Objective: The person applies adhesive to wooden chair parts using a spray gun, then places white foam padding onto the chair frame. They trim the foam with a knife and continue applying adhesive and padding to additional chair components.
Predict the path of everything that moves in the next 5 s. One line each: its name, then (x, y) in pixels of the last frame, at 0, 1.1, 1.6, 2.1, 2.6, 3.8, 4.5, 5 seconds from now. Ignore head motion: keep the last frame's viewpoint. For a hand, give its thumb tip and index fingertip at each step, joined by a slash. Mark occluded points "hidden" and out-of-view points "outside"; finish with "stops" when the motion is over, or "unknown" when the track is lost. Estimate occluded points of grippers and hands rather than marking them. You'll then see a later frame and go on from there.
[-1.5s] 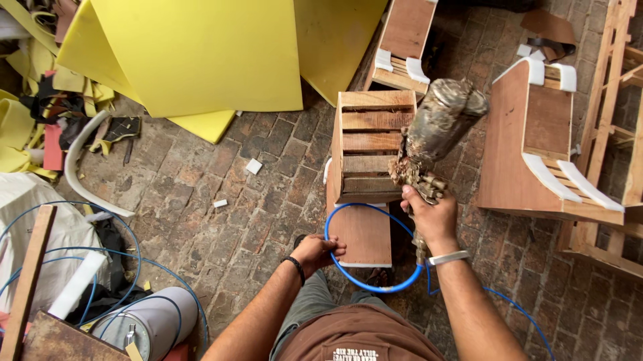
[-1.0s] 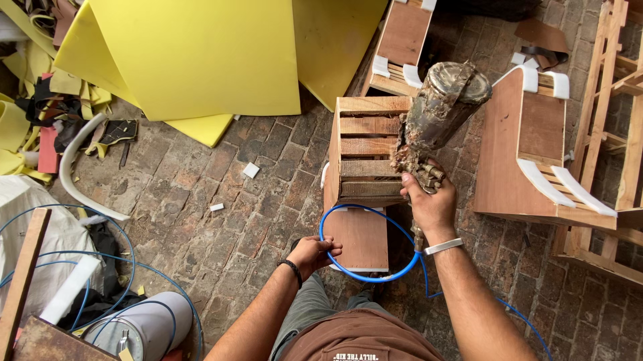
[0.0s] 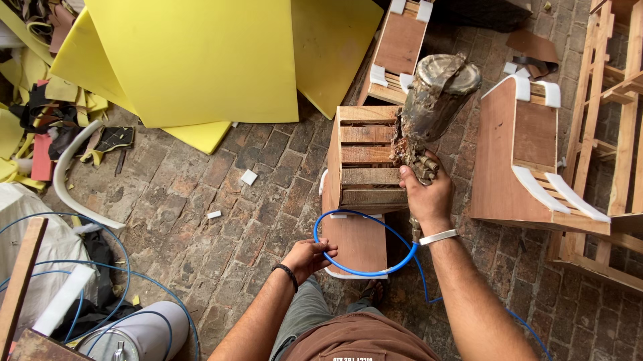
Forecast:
metal spray gun: (427, 120) (406, 141) (390, 199) (445, 207) (494, 209) (473, 211) (494, 162) (503, 119)
blue spray gun air hose: (364, 274) (361, 290) (364, 331) (388, 336) (418, 337) (398, 332) (402, 302) (385, 271)
left hand: (322, 243)/(327, 243) (321, 249)/(325, 248) (330, 277)/(334, 273) (345, 280)/(347, 277) (375, 277)/(378, 275) (362, 271)/(363, 271) (360, 261)/(363, 262) (355, 251)/(359, 255)
right hand: (404, 170)/(411, 162) (388, 187)/(390, 189) (381, 242)/(388, 227) (425, 246)/(424, 244) (469, 248)/(470, 244) (449, 247)/(457, 237) (463, 204)/(468, 198) (464, 165)/(468, 163)

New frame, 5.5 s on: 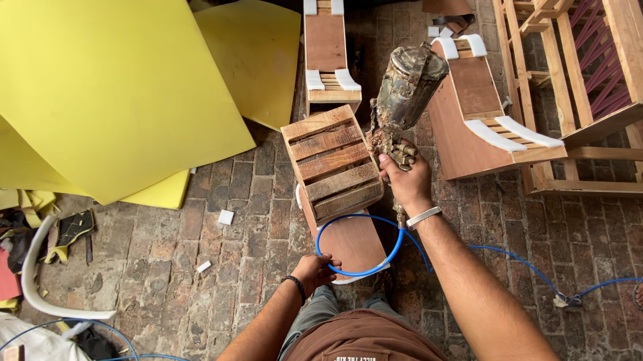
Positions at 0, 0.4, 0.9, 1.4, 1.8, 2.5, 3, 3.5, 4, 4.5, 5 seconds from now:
metal spray gun: (402, 105) (400, 121) (455, 194) outside outside outside outside outside outside hidden hidden
blue spray gun air hose: (357, 274) (354, 280) (388, 318) (522, 347) outside outside outside outside outside stops
left hand: (326, 254)/(331, 257) (325, 254)/(330, 257) (365, 268)/(367, 270) (459, 272)/(456, 277) (559, 290)/(555, 293) outside outside outside (601, 322)/(591, 325) (514, 287)/(517, 293) outside
right hand: (383, 156)/(386, 152) (387, 169)/(391, 164) (423, 232)/(424, 229) (634, 291)/(627, 281) outside outside outside outside outside outside/(579, 262) outside

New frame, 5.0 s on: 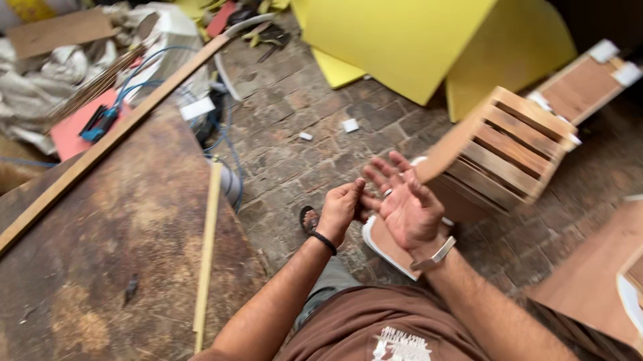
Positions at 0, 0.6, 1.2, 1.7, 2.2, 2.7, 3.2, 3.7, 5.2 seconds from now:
long white foam strip: (197, 107) (197, 107) (197, 107) (117, 148) (119, 155) (68, 36) outside outside (597, 130)
left hand: (359, 179)/(370, 194) (193, 113)/(192, 101) (175, 128)/(176, 131) (230, 145)/(227, 147) (189, 122)/(196, 122) (147, 73)/(151, 74) outside/(251, 1) (457, 3)/(458, 8) (560, 174)/(556, 170)
right hand: (416, 184)/(393, 155) (172, 53)/(171, 55) (181, 109)/(179, 108) (191, 125)/(185, 119) (187, 140)/(185, 135) (126, 46)/(125, 51) (272, 9)/(274, 6) (461, 163)/(464, 166) (475, 220)/(477, 219)

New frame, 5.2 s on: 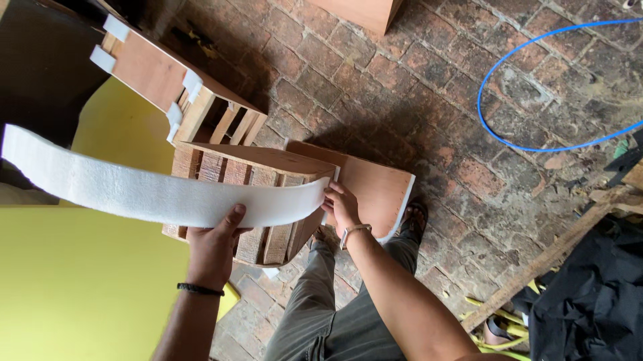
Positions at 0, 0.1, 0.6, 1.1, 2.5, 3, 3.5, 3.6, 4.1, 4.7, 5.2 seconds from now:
long white foam strip: (166, 198) (158, 196) (156, 183) (153, 177) (94, 137) (135, 145) (194, 159) (195, 161) (190, 159) (159, 155) (168, 155)
left hand: (237, 208)/(235, 197) (236, 206)/(233, 196) (236, 196)/(232, 186) (228, 191)/(223, 183) (162, 154)/(158, 152) (165, 155)/(164, 156) (171, 137)/(159, 113) (174, 132)/(161, 107) (152, 115)/(165, 127) (135, 112)/(137, 132) (205, 134)/(206, 121)
right hand: (328, 191)/(325, 182) (326, 189)/(323, 181) (324, 187)/(321, 178) (315, 187)/(319, 173) (238, 189)/(226, 171) (231, 187)/(215, 165) (231, 188)/(216, 166) (231, 188)/(215, 167) (226, 186)/(212, 165) (234, 191)/(210, 163) (234, 191)/(214, 166)

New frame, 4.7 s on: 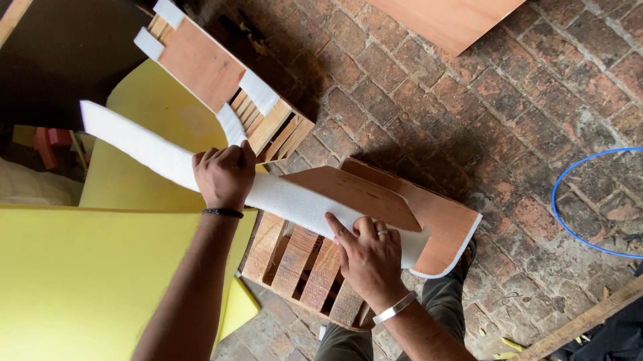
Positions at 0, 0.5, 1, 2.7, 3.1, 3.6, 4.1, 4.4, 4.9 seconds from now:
long white foam strip: (256, 191) (262, 189) (291, 203) (302, 176) (303, 182) (296, 174) (296, 174) (296, 174) (283, 182)
long-bladed knife: hidden hidden hidden outside outside outside (339, 339) (192, 322) outside
left hand: (244, 143)/(243, 165) (318, 175)/(319, 158) (367, 191)/(353, 161) (382, 195)/(368, 162) (404, 276)/(392, 236) (376, 314)/(345, 281) (239, 256)/(228, 240) (226, 225)/(223, 202) (254, 208)/(262, 163)
right hand: (343, 245)/(330, 215) (342, 244)/(331, 217) (437, 250)/(443, 238) outside outside outside (404, 356)/(396, 339) (271, 331)/(278, 302) outside/(147, 358)

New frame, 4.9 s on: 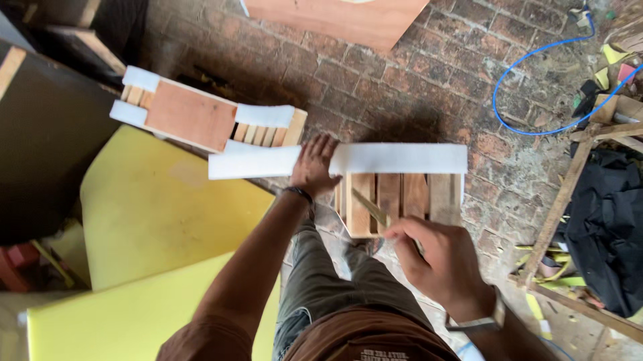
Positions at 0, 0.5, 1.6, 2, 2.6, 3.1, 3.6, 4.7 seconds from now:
long white foam strip: (340, 158) (333, 161) (431, 155) stops
white foam strip offcut: hidden hidden (238, 162) (347, 202) (505, 307) (432, 249) (404, 219) (416, 228)
long-bladed knife: (374, 211) (342, 156) (409, 138) outside outside hidden hidden hidden
left hand: (342, 173)/(337, 135) (341, 172)/(347, 136) (328, 161)/(331, 126) (454, 197)/(461, 158) (574, 318)/(594, 278) (479, 264)/(491, 230) (474, 248)/(492, 210) (448, 247)/(464, 209)
right hand: (404, 231)/(393, 231) (351, 182)/(352, 182) (431, 196)/(440, 179) outside (625, 316)/(601, 298) (505, 228)/(498, 222) (456, 212)/(451, 208) (469, 222)/(472, 214)

